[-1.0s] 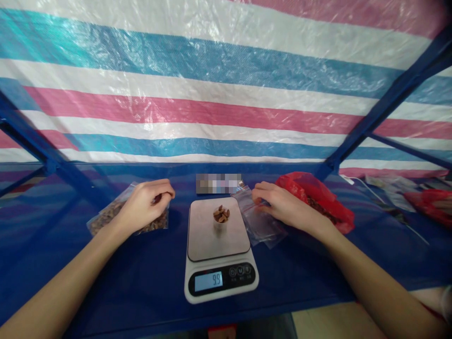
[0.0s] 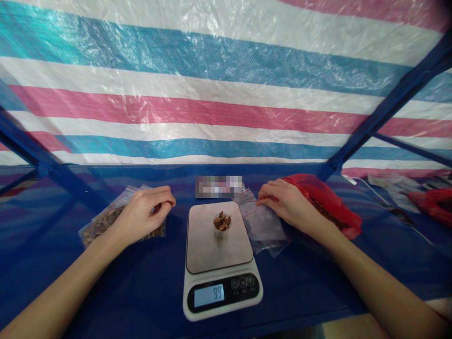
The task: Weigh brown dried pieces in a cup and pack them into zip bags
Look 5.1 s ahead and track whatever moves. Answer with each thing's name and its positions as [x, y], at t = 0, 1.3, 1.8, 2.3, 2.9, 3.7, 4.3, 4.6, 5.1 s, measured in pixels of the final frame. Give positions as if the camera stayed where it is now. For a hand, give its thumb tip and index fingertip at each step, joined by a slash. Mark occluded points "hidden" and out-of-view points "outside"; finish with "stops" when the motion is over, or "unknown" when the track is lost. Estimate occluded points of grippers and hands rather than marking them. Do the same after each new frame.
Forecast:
small clear zip bag: hidden [255, 200] [235, 148] [214, 151] [216, 155] [227, 146] [227, 148] [214, 141] [195, 127]
left hand: [169, 199]/[172, 211] [160, 180]/[167, 182] [245, 142]/[246, 129] [231, 136]/[226, 146] [229, 147]/[229, 152] [238, 148]/[230, 157] [232, 148]/[230, 156] [219, 138]/[208, 149] [196, 126]/[186, 134]
right hand: [261, 196]/[261, 204] [260, 186]/[257, 187] [242, 127]/[242, 128] [217, 124]/[219, 125] [228, 138]/[226, 142] [219, 138]/[231, 148] [218, 135]/[230, 149] [236, 174]/[235, 166] [242, 183]/[238, 180]

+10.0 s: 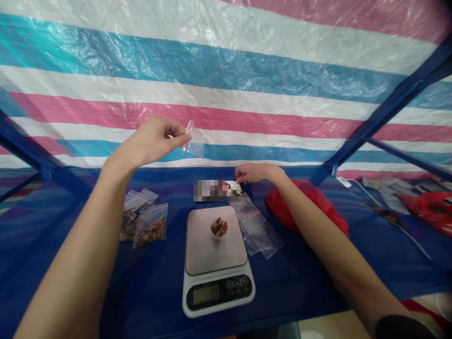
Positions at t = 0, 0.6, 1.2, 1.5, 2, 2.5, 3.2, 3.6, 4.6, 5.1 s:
small clear plastic cup: [219, 230] [219, 230] [219, 230] [219, 230] [219, 230] [219, 230] [219, 230] [219, 230] [224, 218] [196, 200]
small clear zip bag: [194, 140] [219, 154] [220, 160] [222, 151] [215, 142] [206, 148] [192, 183] [185, 202] [190, 207] [189, 202]
left hand: [194, 138]/[185, 147] [220, 153]/[217, 167] [213, 153]/[200, 159] [232, 170]/[239, 132] [216, 146]/[222, 145] [210, 153]/[215, 152] [213, 165]/[219, 163] [192, 198]/[199, 195] [194, 205]/[199, 202] [194, 207]/[196, 201]
right hand: [240, 182]/[239, 183] [213, 137]/[223, 152] [226, 152]/[232, 154] [229, 142]/[236, 143] [218, 142]/[218, 144] [221, 154]/[205, 159] [225, 175]/[212, 185] [229, 230]/[226, 201] [221, 227]/[220, 211] [199, 204]/[197, 194]

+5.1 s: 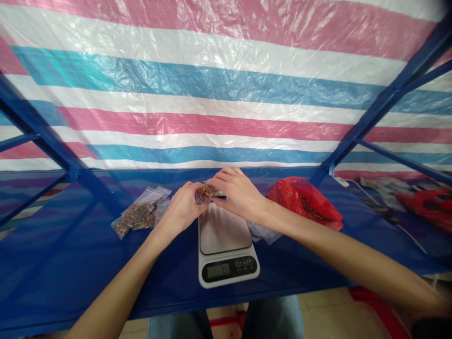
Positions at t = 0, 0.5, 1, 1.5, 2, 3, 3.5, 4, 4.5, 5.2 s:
small clear plastic cup: [207, 193] [212, 180] [219, 164] [261, 188] [262, 190] hidden hidden [263, 191] stops
small clear zip bag: [200, 197] [185, 194] [187, 191] [188, 196] [197, 205] [226, 147] [222, 154] [223, 183] [226, 189] [228, 196]
left hand: [204, 201]/[206, 196] [203, 183]/[195, 175] [207, 183]/[203, 181] [202, 179]/[193, 179] [215, 186]/[206, 178] [225, 134]/[220, 142] [223, 136]/[220, 147] [220, 165]/[217, 175] [221, 172]/[219, 181] [234, 180]/[231, 187]
right hand: [210, 197]/[208, 189] [184, 178]/[183, 180] [215, 169]/[209, 163] [259, 192]/[261, 195] [259, 185]/[256, 187] [233, 127]/[238, 144] [229, 138]/[236, 148] [230, 167]/[232, 179] [235, 173]/[235, 184] [230, 178]/[234, 187]

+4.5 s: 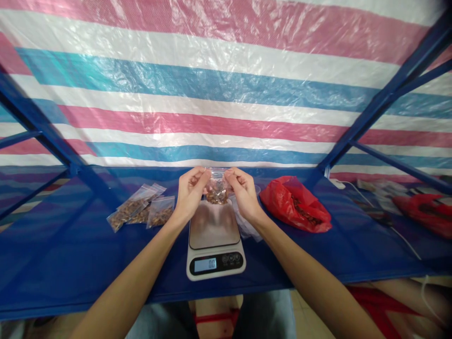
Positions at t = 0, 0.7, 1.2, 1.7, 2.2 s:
small clear zip bag: [217, 187] [218, 194] [187, 163] [159, 186] [157, 185]
left hand: [212, 171]/[211, 179] [224, 179]/[221, 185] [180, 147]/[182, 158] [164, 174]/[160, 180] [158, 175]/[154, 175]
right hand: [225, 172]/[226, 183] [219, 176]/[224, 185] [238, 157]/[240, 167] [281, 176]/[290, 188] [300, 201]/[295, 196]

